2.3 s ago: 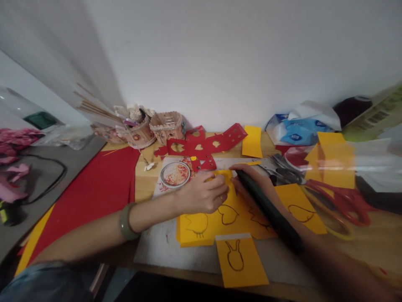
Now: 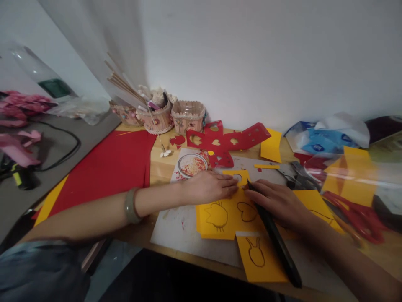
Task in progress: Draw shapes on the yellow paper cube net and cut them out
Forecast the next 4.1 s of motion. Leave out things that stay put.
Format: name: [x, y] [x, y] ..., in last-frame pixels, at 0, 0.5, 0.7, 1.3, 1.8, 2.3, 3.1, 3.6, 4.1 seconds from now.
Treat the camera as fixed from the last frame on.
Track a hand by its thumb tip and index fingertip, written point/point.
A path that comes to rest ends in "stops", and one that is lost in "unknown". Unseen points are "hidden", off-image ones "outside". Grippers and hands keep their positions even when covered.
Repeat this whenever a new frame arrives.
black craft knife: [274, 233] [286, 228] [285, 229] [304, 198] [325, 190] [318, 188] [366, 234] [359, 189] [335, 197]
yellow paper cube net with drawings: [246, 212] [246, 212] [246, 212] [246, 212] [247, 211] [249, 212] [238, 211] [238, 196] [236, 198]
small yellow paper circle: hidden [248, 176] [250, 176] [201, 156] [175, 145] stops
left hand: [227, 194]/[236, 189] [244, 187]/[246, 176] [249, 180]/[248, 181] [175, 144]/[172, 142] [225, 193]/[231, 188] [228, 199]/[233, 192] [238, 210]/[238, 188] [236, 192]/[251, 187] [237, 200]/[253, 191]
right hand: [253, 195]/[243, 196] [263, 184]/[266, 188] [254, 178]/[263, 177] [260, 181]/[264, 180] [258, 176]/[262, 174] [253, 179]/[255, 176] [297, 207]/[292, 209] [273, 169]/[272, 168] [268, 176]/[269, 175]

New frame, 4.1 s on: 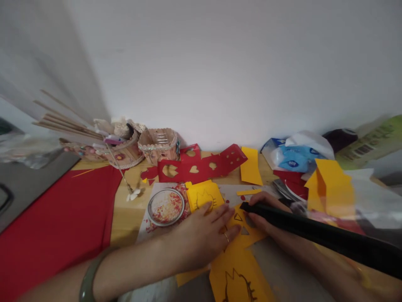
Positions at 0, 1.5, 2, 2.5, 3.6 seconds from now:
black craft knife: [320, 234] [293, 243] [288, 247] [288, 245] [288, 250]
right hand: [249, 209]/[250, 207] [245, 223]/[246, 217] [251, 222]/[246, 221] [251, 219]/[247, 217] [253, 224]/[250, 222]

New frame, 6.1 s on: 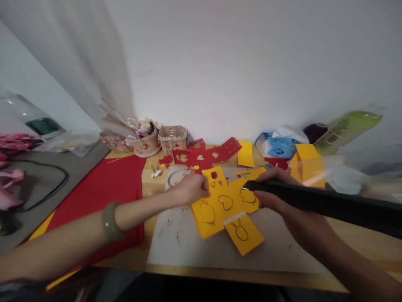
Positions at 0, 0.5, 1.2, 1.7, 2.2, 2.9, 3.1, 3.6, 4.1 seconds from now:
black craft knife: [320, 202] [260, 190] [248, 204] [246, 204] stops
left hand: [208, 196]/[204, 190] [208, 206]/[206, 190] [211, 205]/[206, 185] stops
right hand: [253, 187]/[257, 182] [216, 188]/[215, 185] [216, 195]/[213, 192] [216, 196]/[212, 193] [217, 196]/[212, 196] [219, 199]/[213, 198] [219, 200]/[213, 199] [218, 197]/[216, 203] [219, 198]/[217, 201]

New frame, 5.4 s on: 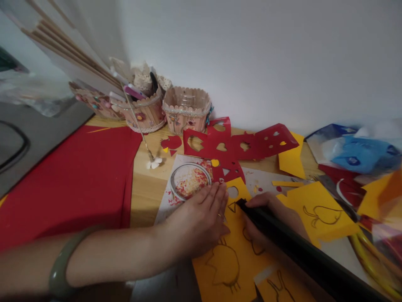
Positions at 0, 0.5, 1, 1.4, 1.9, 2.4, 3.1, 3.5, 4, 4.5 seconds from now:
black craft knife: [305, 253] [287, 253] [270, 253] [269, 254] [271, 255] [274, 256] [278, 259] [305, 246] [302, 252] [300, 255]

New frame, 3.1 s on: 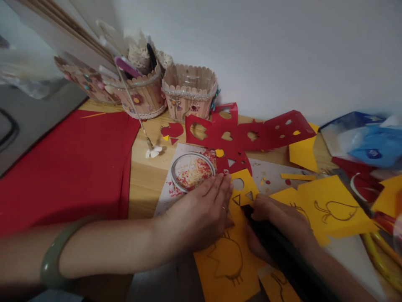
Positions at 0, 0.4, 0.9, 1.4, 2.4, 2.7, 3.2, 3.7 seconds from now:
black craft knife: [288, 256] [321, 245] [317, 251] [314, 254] [355, 264] [332, 261] [311, 266] [308, 264]
yellow paper cube net with drawings: [263, 235] [263, 235] [263, 235] [263, 235] [269, 240] [273, 251] [292, 270] [287, 263]
red paper cube net with cutouts: [227, 136] [227, 136] [227, 136] [227, 136] [227, 136] [229, 154] [235, 157] [233, 154]
small yellow paper triangle: hidden hidden hidden hidden hidden hidden [268, 234] [260, 224]
left hand: [233, 217]/[232, 184] [235, 217]/[232, 184] [234, 215]/[232, 185] [233, 216]/[231, 185] [235, 197]/[249, 158] [246, 213]/[259, 204] [268, 245]/[264, 215] [271, 237]/[259, 197]
right hand: [251, 222]/[258, 229] [258, 214]/[256, 210] [253, 214]/[251, 214] [255, 218]/[259, 224] [290, 179]/[289, 167] [273, 184]/[267, 170] [271, 186]/[261, 177] [274, 188]/[259, 175]

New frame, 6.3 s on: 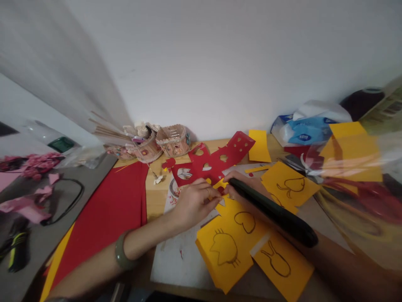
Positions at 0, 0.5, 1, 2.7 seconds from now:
black craft knife: hidden [273, 212] [272, 217] [376, 197]
small yellow paper triangle: [220, 197] [159, 157] [161, 163] hidden
left hand: [221, 196]/[221, 201] [158, 155]/[157, 155] [160, 161]/[158, 157] [214, 194]/[226, 182]

